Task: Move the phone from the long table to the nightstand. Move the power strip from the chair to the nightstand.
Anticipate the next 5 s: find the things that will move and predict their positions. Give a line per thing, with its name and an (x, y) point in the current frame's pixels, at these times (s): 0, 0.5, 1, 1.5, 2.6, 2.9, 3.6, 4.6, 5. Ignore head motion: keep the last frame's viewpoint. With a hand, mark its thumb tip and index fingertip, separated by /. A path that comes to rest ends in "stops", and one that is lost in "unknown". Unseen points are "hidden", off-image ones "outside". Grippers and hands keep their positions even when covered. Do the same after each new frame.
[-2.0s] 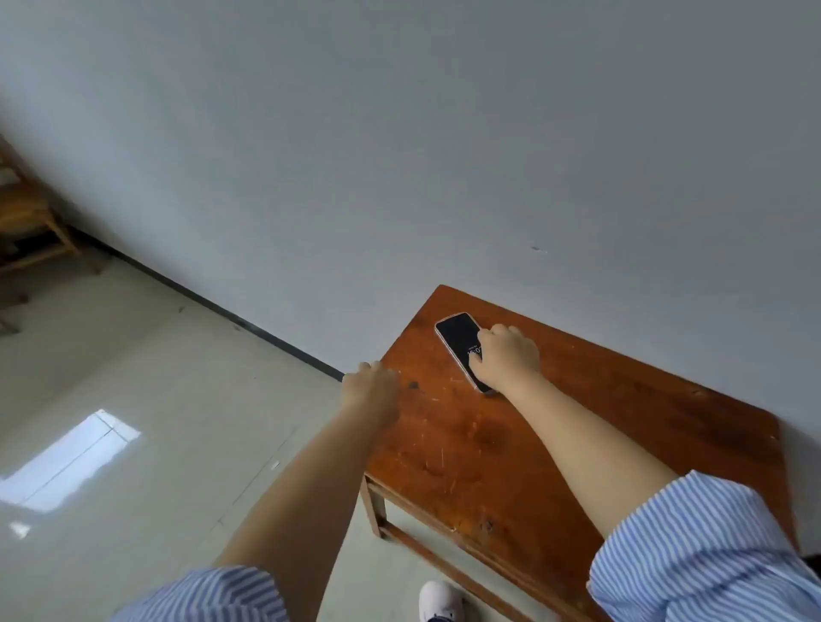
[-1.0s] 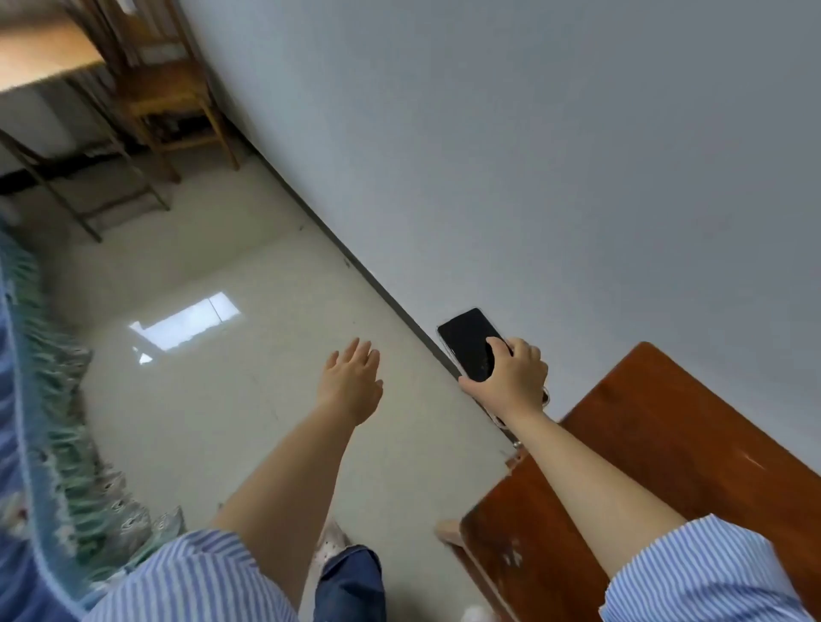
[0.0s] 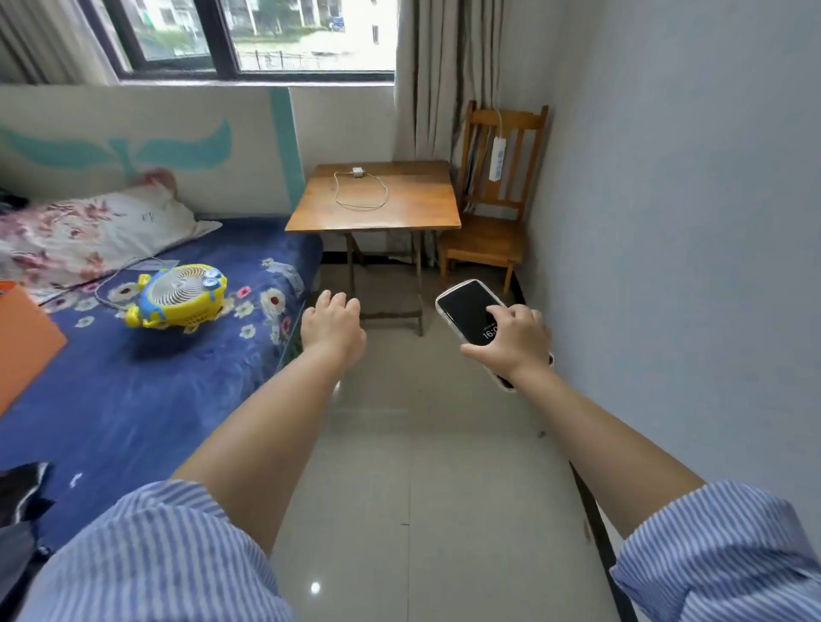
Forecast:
black smartphone in clear case: (491, 333) (404, 201) (367, 174) (329, 184) (322, 212) stops
left hand: (353, 322)/(351, 301) (323, 210)/(318, 202) (315, 189)/(311, 187) (294, 195)/(292, 197) (305, 220)/(296, 216) (331, 190)/(328, 187) (441, 138)/(441, 126) (499, 121)/(494, 129) (495, 123)/(494, 128)
right hand: (463, 343)/(487, 311) (386, 204)/(403, 188) (356, 175)/(366, 168) (320, 186)/(327, 178) (316, 214)/(321, 206) (348, 189)/(351, 183) (475, 128)/(479, 121) (517, 122)/(515, 119) (517, 125)/(514, 117)

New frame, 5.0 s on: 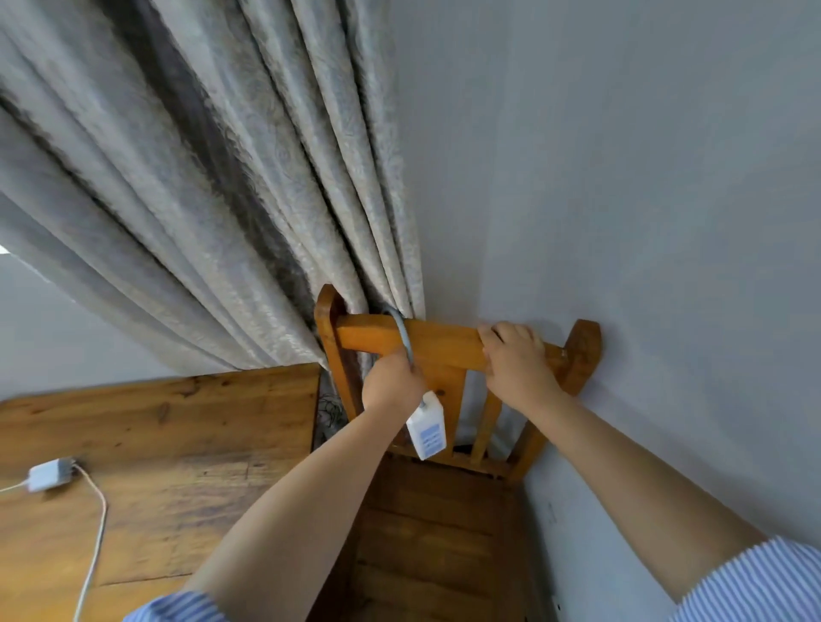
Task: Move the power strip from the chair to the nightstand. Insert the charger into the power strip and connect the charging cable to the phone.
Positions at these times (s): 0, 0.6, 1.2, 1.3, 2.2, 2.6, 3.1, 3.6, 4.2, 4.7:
white power strip: (426, 426) (302, 432) (281, 436) (265, 452) outside outside outside (132, 575) (198, 474) (213, 476)
left hand: (413, 357)/(411, 372) (301, 300)/(308, 321) (273, 311)/(277, 336) (256, 326)/(255, 353) outside outside outside outside/(76, 584) (148, 497)/(162, 459) (85, 467)/(83, 436)
right hand: (489, 362)/(477, 319) (452, 347)/(444, 316) (441, 348)/(456, 313) (429, 353)/(441, 317) outside outside outside (137, 615)/(155, 606) (217, 472)/(229, 462) (200, 485)/(207, 447)

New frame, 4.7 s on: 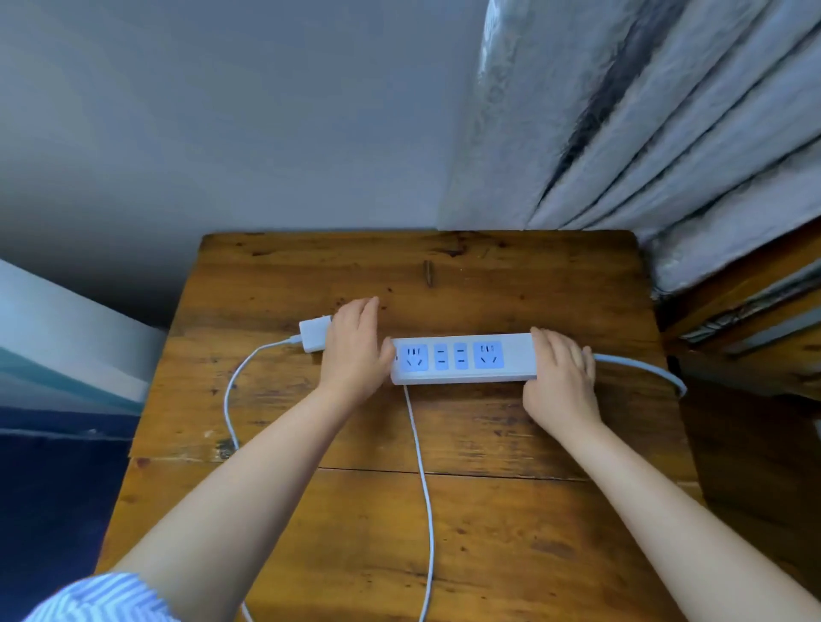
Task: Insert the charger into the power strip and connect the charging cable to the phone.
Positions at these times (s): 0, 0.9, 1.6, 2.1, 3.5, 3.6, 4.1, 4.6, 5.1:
white power strip: (464, 358) (459, 359) (456, 359) (468, 358) (466, 327) (467, 328) (478, 360) stops
white charger plug: (317, 333) (420, 337) (449, 352) hidden (478, 336) stops
white charging cable: (430, 564) (422, 615) outside (428, 621) (382, 601) (382, 599) (374, 591) outside outside
left hand: (384, 333)/(367, 292) (398, 335)/(399, 342) (427, 351)/(430, 352) (455, 342)/(461, 354) (400, 360)/(394, 392) (392, 376)/(384, 392) (301, 420)/(307, 427) (254, 427)/(271, 427) (261, 479)/(277, 478)
right hand: (533, 374)/(532, 327) (491, 374)/(497, 328) (496, 374)/(499, 326) (517, 377)/(518, 324) (522, 354)/(521, 309) (523, 354)/(526, 322) (414, 428)/(407, 406) (402, 474)/(389, 449) outside

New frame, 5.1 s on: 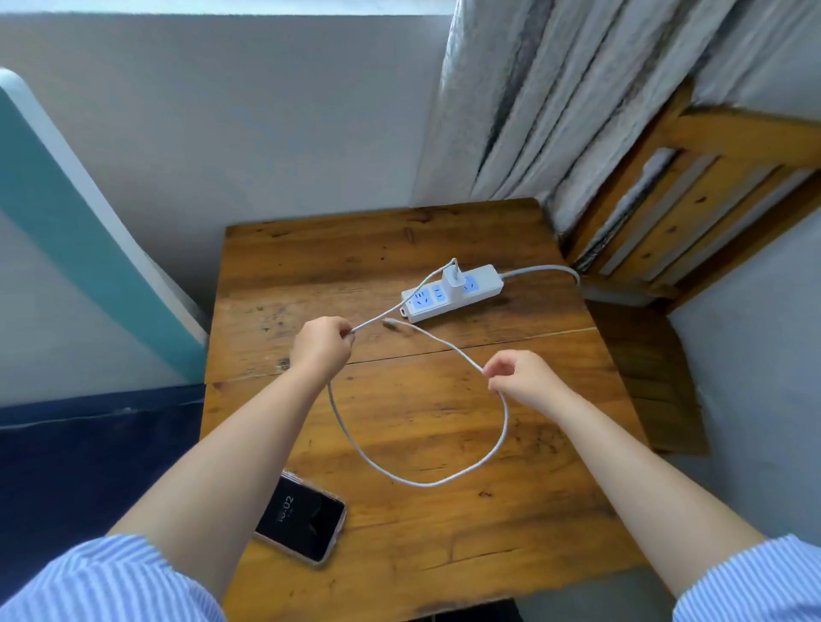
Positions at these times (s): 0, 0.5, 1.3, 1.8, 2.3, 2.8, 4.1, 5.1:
black smartphone in clear case: (290, 513) (290, 513) (281, 510) (279, 511) (278, 460) (280, 455) (306, 458) (290, 430)
white charging cable: (421, 485) (411, 570) (395, 580) (383, 580) (372, 573) (376, 564) (369, 559) (369, 555)
left hand: (347, 329)/(351, 337) (369, 388)/(369, 379) (304, 546)/(313, 473) (305, 552)/(330, 477) (298, 500)/(293, 442) (333, 469)/(314, 403) (325, 500)/(315, 425) (320, 461)/(332, 396)
right hand: (492, 384)/(481, 383) (499, 434)/(502, 442) (452, 429)/(444, 421) (378, 489)/(372, 484) (353, 455)/(349, 449) (378, 432)/(374, 425) (361, 429)/(357, 432) (363, 443)/(358, 447)

